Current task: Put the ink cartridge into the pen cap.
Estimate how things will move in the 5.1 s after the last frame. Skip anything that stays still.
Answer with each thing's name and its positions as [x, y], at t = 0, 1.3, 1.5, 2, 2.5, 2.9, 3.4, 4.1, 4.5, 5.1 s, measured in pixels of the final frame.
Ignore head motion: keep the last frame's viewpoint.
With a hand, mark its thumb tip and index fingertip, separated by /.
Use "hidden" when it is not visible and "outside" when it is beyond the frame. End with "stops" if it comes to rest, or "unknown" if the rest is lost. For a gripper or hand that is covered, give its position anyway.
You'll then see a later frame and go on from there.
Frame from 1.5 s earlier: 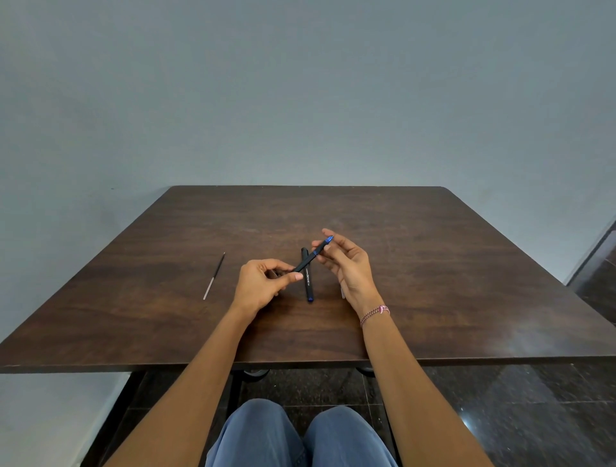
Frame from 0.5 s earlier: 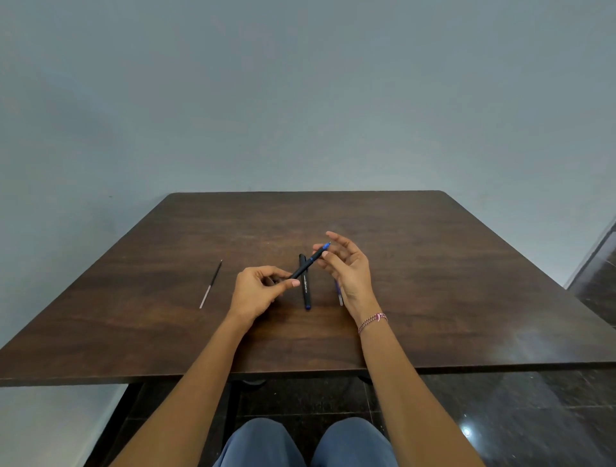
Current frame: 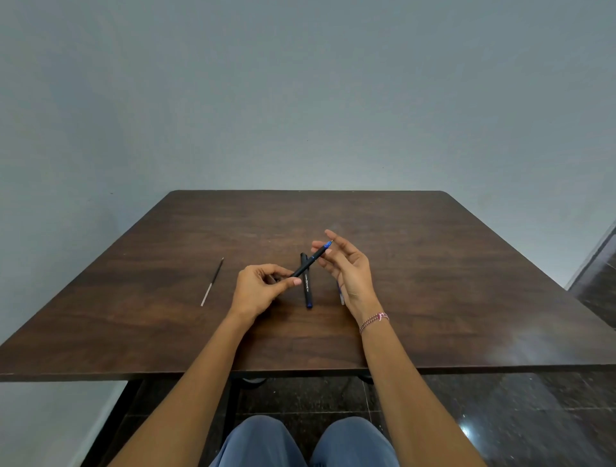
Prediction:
black pen with blue tip: [305, 267] [308, 271] [305, 267] [304, 267] [302, 263] [236, 238] [244, 242] [276, 255] [295, 264] [298, 270]
black pen cap with blue clip: hidden hidden hidden hidden hidden [267, 275] [262, 273] [326, 236] [349, 242] [343, 246]
left hand: [301, 280]/[295, 274] [303, 286]/[296, 277] [301, 282]/[294, 275] [301, 283]/[294, 276] [295, 274]/[290, 269] [240, 248]/[244, 254] [246, 248]/[250, 255] [277, 259]/[282, 268] [288, 270]/[293, 275] [287, 270]/[292, 275]
right hand: [327, 249]/[325, 234] [312, 257]/[325, 257] [321, 247]/[321, 239] [326, 248]/[325, 235] [330, 245]/[331, 226] [310, 239]/[309, 225] [262, 274]/[267, 258] [329, 239]/[337, 229] [348, 244]/[357, 233] [344, 242]/[356, 238]

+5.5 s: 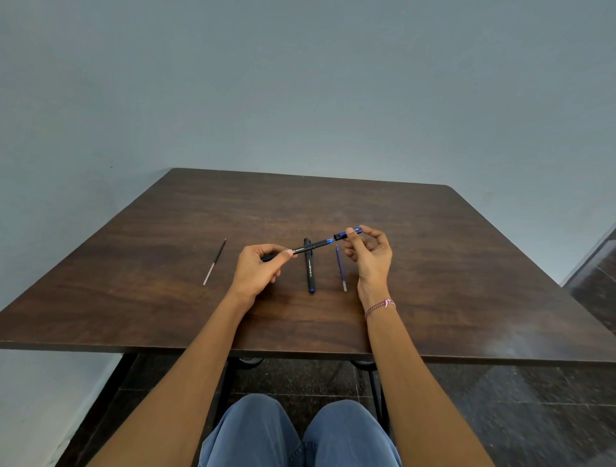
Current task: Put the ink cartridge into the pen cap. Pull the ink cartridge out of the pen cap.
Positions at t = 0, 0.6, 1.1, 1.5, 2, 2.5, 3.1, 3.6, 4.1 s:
black pen with blue tip: [299, 250] [297, 247] [292, 241] [298, 242] [342, 242] [405, 251] [406, 265] [408, 266] [411, 267]
black pen cap with blue clip: [347, 234] [324, 235] [315, 231] [321, 229] [357, 228] [408, 231] [400, 247] stops
left hand: [290, 251]/[294, 255] [286, 247]/[294, 251] [278, 244]/[287, 248] [287, 247]/[294, 250] [342, 251]/[343, 244] [408, 282]/[403, 256] [420, 290]/[405, 269] [422, 288]/[403, 260] [401, 267]/[390, 236]
right hand: [348, 230]/[360, 227] [336, 235]/[336, 228] [340, 250]/[326, 224] [319, 242]/[327, 223] [353, 232]/[362, 220] [404, 231]/[401, 225] [408, 228]/[398, 239] [407, 228]/[405, 251] [427, 227]/[420, 244]

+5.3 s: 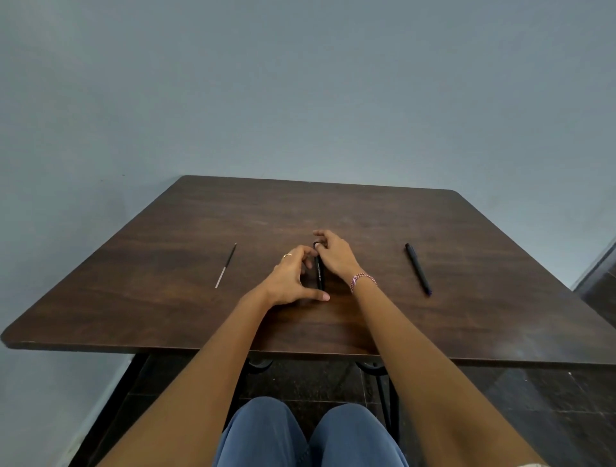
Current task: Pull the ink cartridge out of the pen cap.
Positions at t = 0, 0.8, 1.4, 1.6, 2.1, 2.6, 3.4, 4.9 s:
black pen barrel: [321, 274] [309, 260] [299, 270] [297, 276] [290, 280] [287, 271] [289, 276] [312, 257]
black pen cap with blue clip: [317, 249] [303, 219] [286, 223] [283, 228] [281, 229] [264, 229] [255, 230] [289, 251]
black pen grip section with blue tip: hidden hidden hidden hidden hidden hidden [271, 250] [306, 217]
left hand: [328, 297]/[316, 255] [316, 278]/[303, 240] [282, 226]/[305, 225] [282, 231]/[299, 227] [281, 230]/[291, 233] [266, 228]/[277, 227] [259, 231]/[265, 228] [291, 253]/[282, 244]
right hand: [319, 246]/[314, 234] [305, 245]/[299, 249] [295, 251]/[286, 259] [291, 252]/[283, 264] [282, 260]/[282, 275] [278, 258]/[277, 275] [281, 263]/[285, 288] [306, 242]/[307, 240]

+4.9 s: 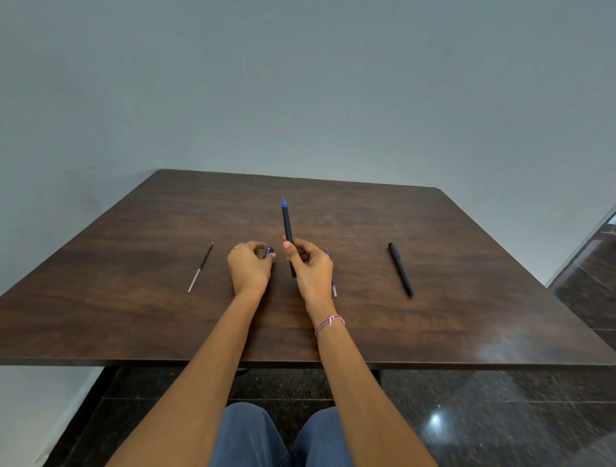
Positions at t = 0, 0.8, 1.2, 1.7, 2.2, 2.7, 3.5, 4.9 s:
black pen barrel: [292, 258] [275, 270] [271, 273] stops
black pen grip section with blue tip: [286, 216] [259, 226] stops
left hand: [271, 253]/[262, 243] [252, 227]/[265, 216] [259, 229]/[269, 222] [250, 226]/[266, 219] [261, 229]/[262, 221] [263, 232]/[261, 217] [254, 228]/[266, 219] [253, 231]/[261, 218]
right hand: [286, 242]/[288, 239] [271, 256]/[262, 263] [264, 262]/[260, 264] [259, 264]/[264, 262] stops

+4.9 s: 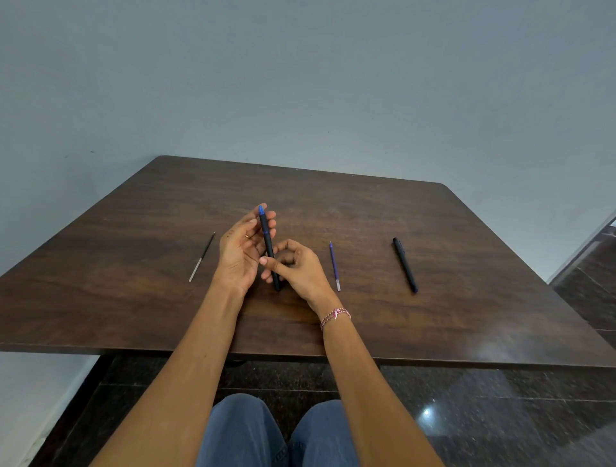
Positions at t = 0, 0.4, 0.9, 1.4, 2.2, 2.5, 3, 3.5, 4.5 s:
black pen barrel: [272, 265] [273, 266] [272, 266] [273, 265] [272, 265] [272, 265] [283, 274] [282, 268] [306, 250]
black pen grip section with blue tip: [264, 220] [262, 218] [265, 220] [266, 220] [259, 221] [258, 220] [247, 218] [235, 215] [289, 249]
blue ink cartridge: hidden hidden hidden hidden hidden hidden [262, 239] [260, 241] [310, 215]
left hand: [257, 221]/[265, 208] [263, 218]/[261, 205] [261, 221]/[265, 208] [257, 218]/[270, 208] [265, 222]/[260, 211] [262, 221]/[257, 210] [250, 217]/[244, 208] [236, 214]/[231, 208] [290, 252]/[288, 242]
right hand: [261, 258]/[269, 254] [260, 259]/[268, 253] [259, 261]/[268, 254] [260, 260]/[269, 254] [257, 263]/[264, 237] [257, 264]/[263, 236] [262, 256]/[266, 248] [264, 254]/[265, 249] [307, 224]/[298, 240]

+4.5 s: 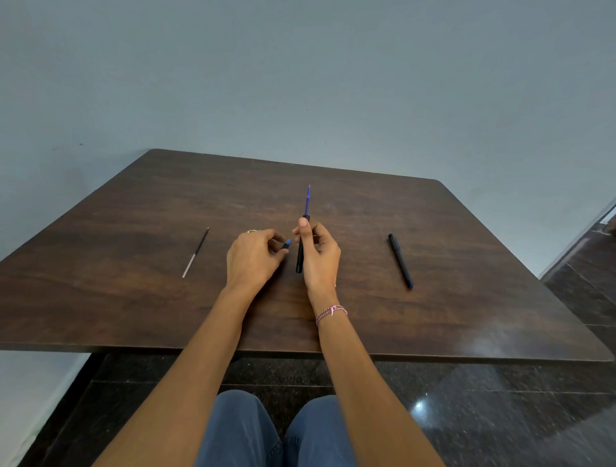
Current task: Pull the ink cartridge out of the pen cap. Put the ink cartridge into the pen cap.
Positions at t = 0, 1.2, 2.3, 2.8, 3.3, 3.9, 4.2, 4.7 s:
black pen barrel: [302, 246] [276, 265] [269, 272] [271, 275] [273, 276] [278, 267] [287, 251] [290, 249]
black pen grip section with blue tip: [285, 246] hidden hidden hidden hidden hidden hidden [278, 261]
blue ink cartridge: [306, 211] [276, 224] [258, 226] [242, 226] [229, 225] [229, 227] [239, 229] [186, 242]
left hand: [285, 248]/[283, 238] [274, 225]/[274, 215] [253, 215]/[250, 208] [233, 211]/[228, 205] [218, 212]/[213, 209] [215, 212]/[211, 209] [226, 211]/[221, 207] [193, 217]/[190, 217]
right hand: [303, 220]/[294, 236] [265, 242]/[267, 251] [255, 256]/[255, 253] [250, 261]/[251, 255] [252, 269]/[250, 263] [260, 251]/[258, 252] [280, 229]/[275, 232] [286, 228]/[280, 229]

